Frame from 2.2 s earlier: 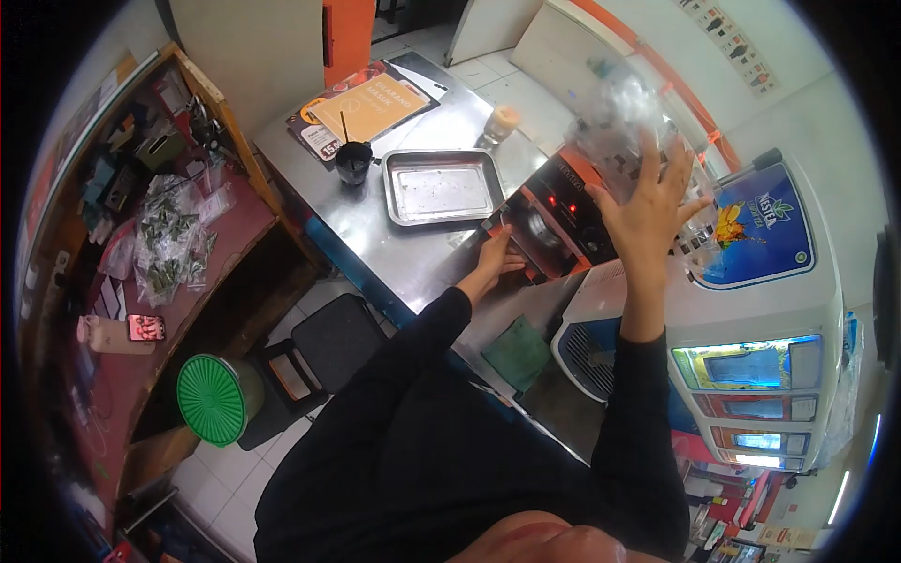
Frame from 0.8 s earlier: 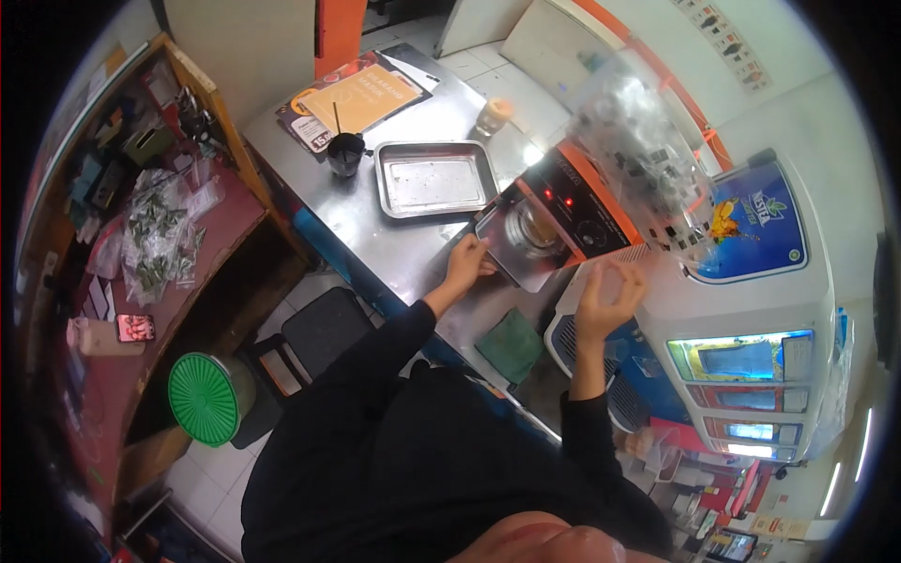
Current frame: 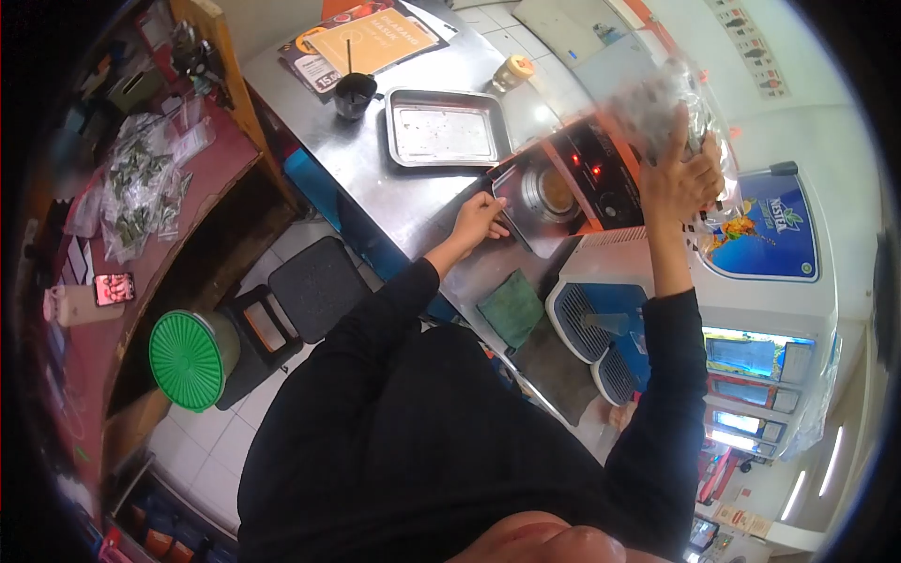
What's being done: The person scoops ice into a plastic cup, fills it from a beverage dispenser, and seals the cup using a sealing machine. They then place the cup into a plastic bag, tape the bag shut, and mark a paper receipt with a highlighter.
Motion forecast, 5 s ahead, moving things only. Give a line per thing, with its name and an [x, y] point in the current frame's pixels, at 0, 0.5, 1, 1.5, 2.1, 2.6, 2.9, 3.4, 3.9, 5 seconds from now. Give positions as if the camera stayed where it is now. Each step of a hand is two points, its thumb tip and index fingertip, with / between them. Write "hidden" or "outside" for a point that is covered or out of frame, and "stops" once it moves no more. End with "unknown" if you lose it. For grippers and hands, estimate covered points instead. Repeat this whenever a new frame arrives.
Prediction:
clear plastic cup of yellow drink: [556, 191] [550, 197] [544, 204] [539, 205] [540, 215] [567, 266] [572, 294] [415, 347] [277, 549] [155, 558]
sliding metal cup tray of the sealer: [536, 201] [528, 209] [523, 215] [520, 211] [520, 211] [520, 211] [566, 217] [578, 339] hidden hidden
left hand: [503, 199]/[499, 211] [493, 209]/[487, 221] [484, 217]/[480, 229] [469, 180]/[511, 187] [481, 168]/[525, 173] [483, 212]/[499, 204] [561, 249]/[549, 204] [456, 401]/[408, 387] outside outside
right hand: [655, 141]/[685, 109] [663, 156]/[695, 102] [668, 154]/[706, 102] [535, 225]/[542, 192] [543, 230]/[551, 181] [605, 277]/[610, 234] [596, 323]/[620, 278] [432, 444]/[425, 407] outside outside

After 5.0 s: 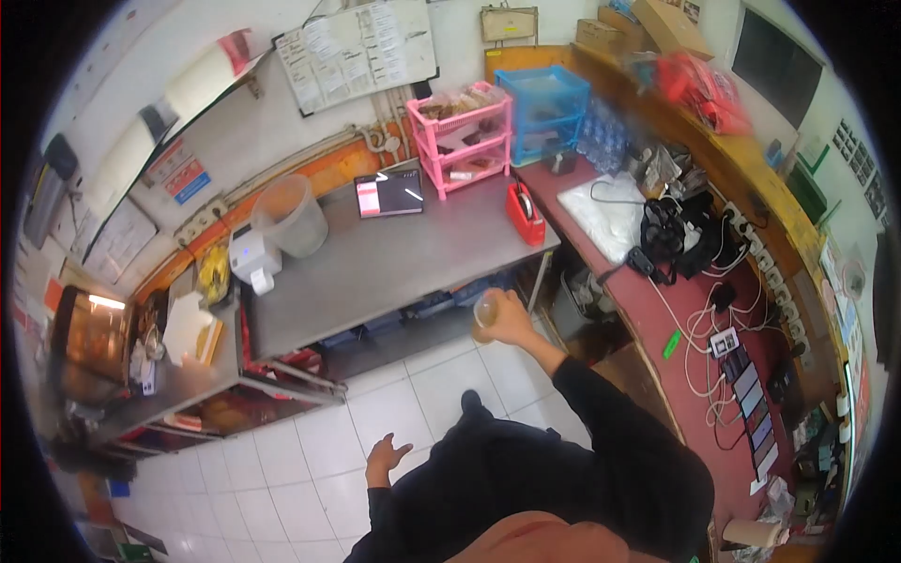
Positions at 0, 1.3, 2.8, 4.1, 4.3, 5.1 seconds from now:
clear plastic cup of yellow drink: [486, 315] [481, 196] [481, 196] [481, 196] [481, 196] hidden
clear plastic bag: hidden hidden [455, 95] [432, 94] [422, 82] [435, 86]
left hand: [414, 448]/[391, 435] [499, 288]/[486, 292] [454, 88]/[455, 110] [410, 80]/[422, 97] [401, 77]/[413, 96] [419, 70]/[424, 93]
right hand: [483, 330]/[488, 294] [638, 132]/[639, 133] [454, 95]/[460, 102] [434, 70]/[440, 82] [430, 86]/[438, 81] [427, 90]/[432, 93]

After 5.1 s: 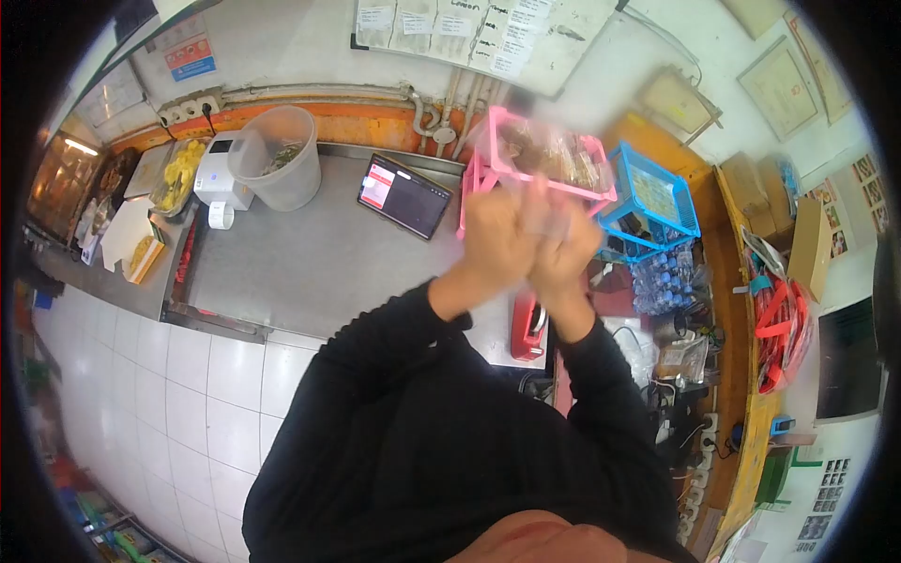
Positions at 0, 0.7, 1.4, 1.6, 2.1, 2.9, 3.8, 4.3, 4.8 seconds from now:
clear plastic bag: [543, 218] [533, 212] [565, 268] [562, 269] [547, 274] [528, 270] [522, 258] [526, 280] [513, 249]
left hand: [539, 176]/[515, 218] [532, 196]/[521, 236] [553, 291]/[533, 263] [563, 297]/[551, 252] [547, 297]/[546, 253] [525, 278]/[520, 243] [515, 264]/[510, 242] [499, 214]/[466, 166] [513, 214]/[501, 240]
right hand: [524, 208]/[529, 212] [587, 208]/[561, 206] [585, 294]/[591, 281] [574, 291]/[584, 281] [563, 293]/[568, 285] [548, 295]/[548, 285] [539, 287]/[533, 274] [541, 277]/[550, 269] [526, 244]/[525, 253]

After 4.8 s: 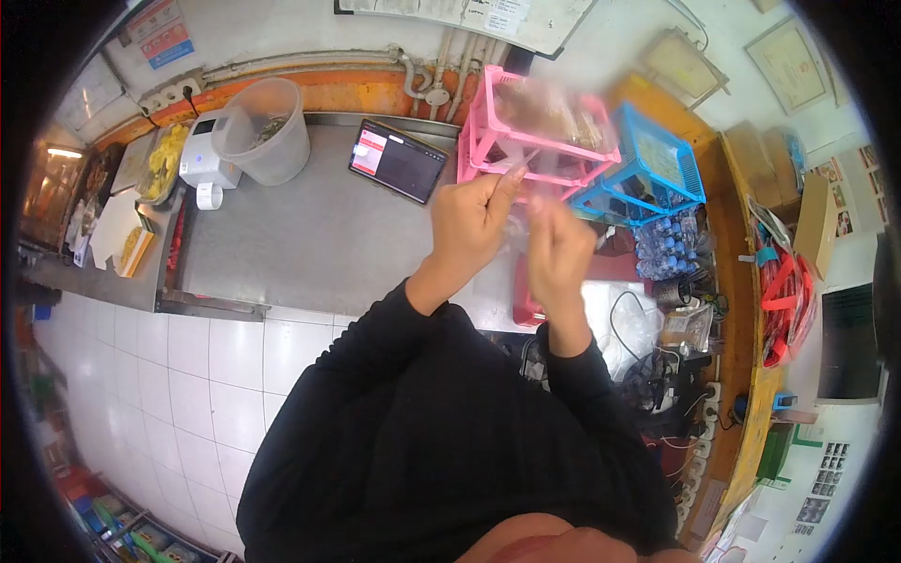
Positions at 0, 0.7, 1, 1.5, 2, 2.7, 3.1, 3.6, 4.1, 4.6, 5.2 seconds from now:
clear plastic bag: [518, 211] [532, 206] [537, 204] [562, 248] [567, 240] [565, 234] [556, 239] [565, 235] [561, 230] stops
left hand: [517, 172]/[504, 202] [557, 185]/[540, 212] [525, 145]/[518, 195] [512, 225]/[495, 199] [564, 264]/[567, 235] [567, 251]/[571, 234] [556, 247]/[554, 232] [550, 244]/[549, 234] [544, 254]/[546, 245] [538, 248]/[542, 236] [534, 241]/[537, 232]
right hand: [532, 205]/[531, 215] [548, 160]/[540, 181] [576, 194]/[566, 203] [579, 248]/[594, 245] [576, 249]/[592, 242] [570, 252]/[584, 242] [561, 254]/[572, 240] [564, 254]/[567, 243] [558, 253]/[559, 247] [562, 243]/[562, 234] [558, 236]/[557, 228]

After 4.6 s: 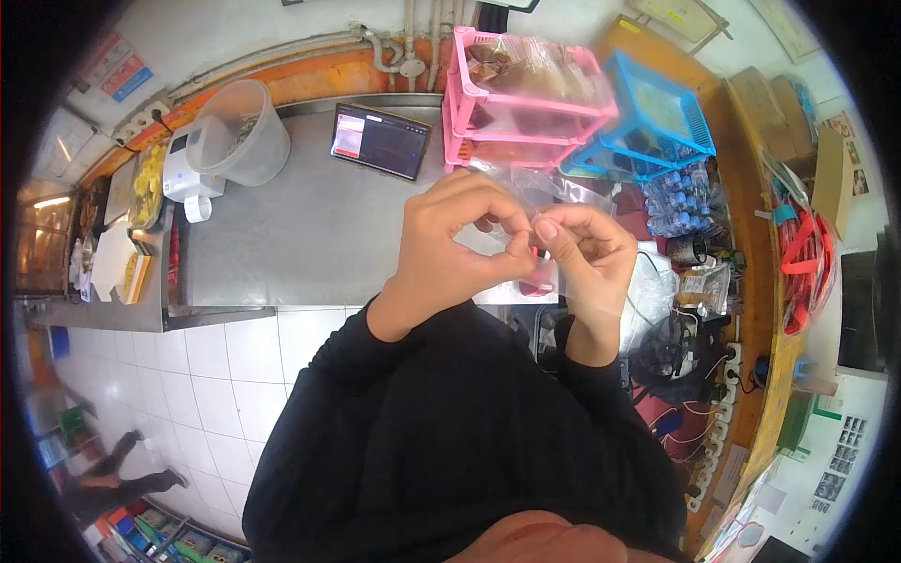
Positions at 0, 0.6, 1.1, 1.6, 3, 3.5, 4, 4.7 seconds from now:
clear plastic bag: [543, 214] [539, 213] [529, 201] [535, 204] [526, 202] [521, 203] [515, 208] [492, 211]
left hand: [513, 239]/[514, 227] [508, 231]/[509, 221] [495, 216]/[483, 214] [485, 202]/[476, 205] [505, 194]/[526, 170] [477, 202]/[491, 165] [479, 198]/[483, 196] [471, 227]/[467, 197]
right hand: [541, 231]/[541, 219] [536, 223]/[535, 212] [565, 216]/[574, 215] [576, 205]/[585, 193] [550, 216]/[568, 234] [578, 219]/[587, 229] [546, 200]/[559, 203] [505, 237]/[500, 216]

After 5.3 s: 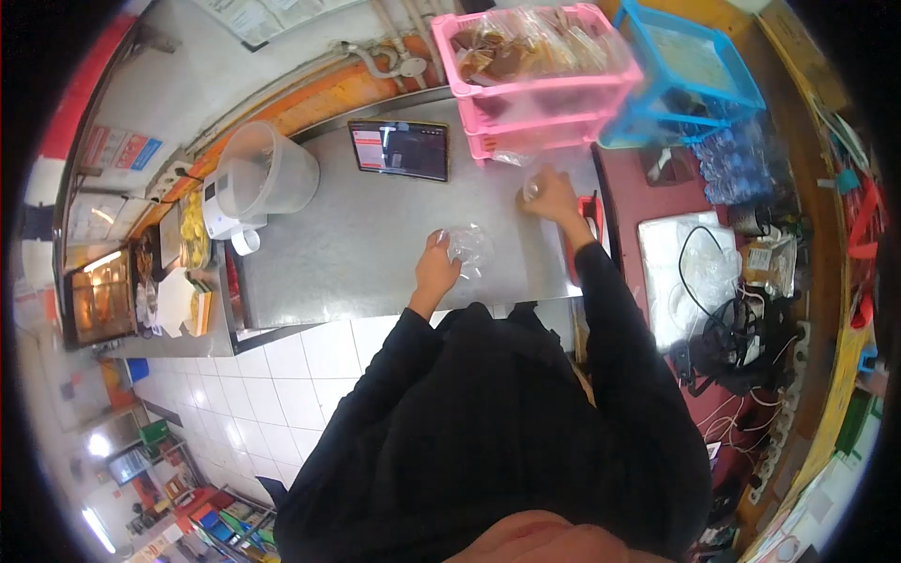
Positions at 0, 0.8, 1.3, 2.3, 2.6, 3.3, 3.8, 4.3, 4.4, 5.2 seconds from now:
clear plastic cup of yellow drink: [531, 197] [507, 202] [494, 253] [493, 252] [499, 271] [499, 271] [499, 271] [499, 271] [499, 271] [516, 263]
clear plastic bag: [467, 251] [505, 195] [489, 253] [491, 252] [495, 260] [502, 267] [507, 260] [501, 267] [496, 262] [519, 270]
left hand: [455, 260]/[448, 231] [516, 266]/[532, 218] [478, 255]/[476, 252] [472, 248]/[473, 245] [485, 244]/[492, 228] [504, 264]/[509, 234] [502, 253]/[501, 251] [500, 226]/[500, 227] [482, 220]/[481, 221] [518, 269]/[528, 239]
right hand: [530, 202]/[538, 168] [512, 217]/[543, 197] [491, 266]/[504, 219] [523, 252]/[520, 246] [502, 240]/[500, 218] [508, 253]/[518, 221] [506, 259]/[507, 240] [514, 255]/[519, 250] [522, 270]/[528, 264] [535, 324]/[549, 305]

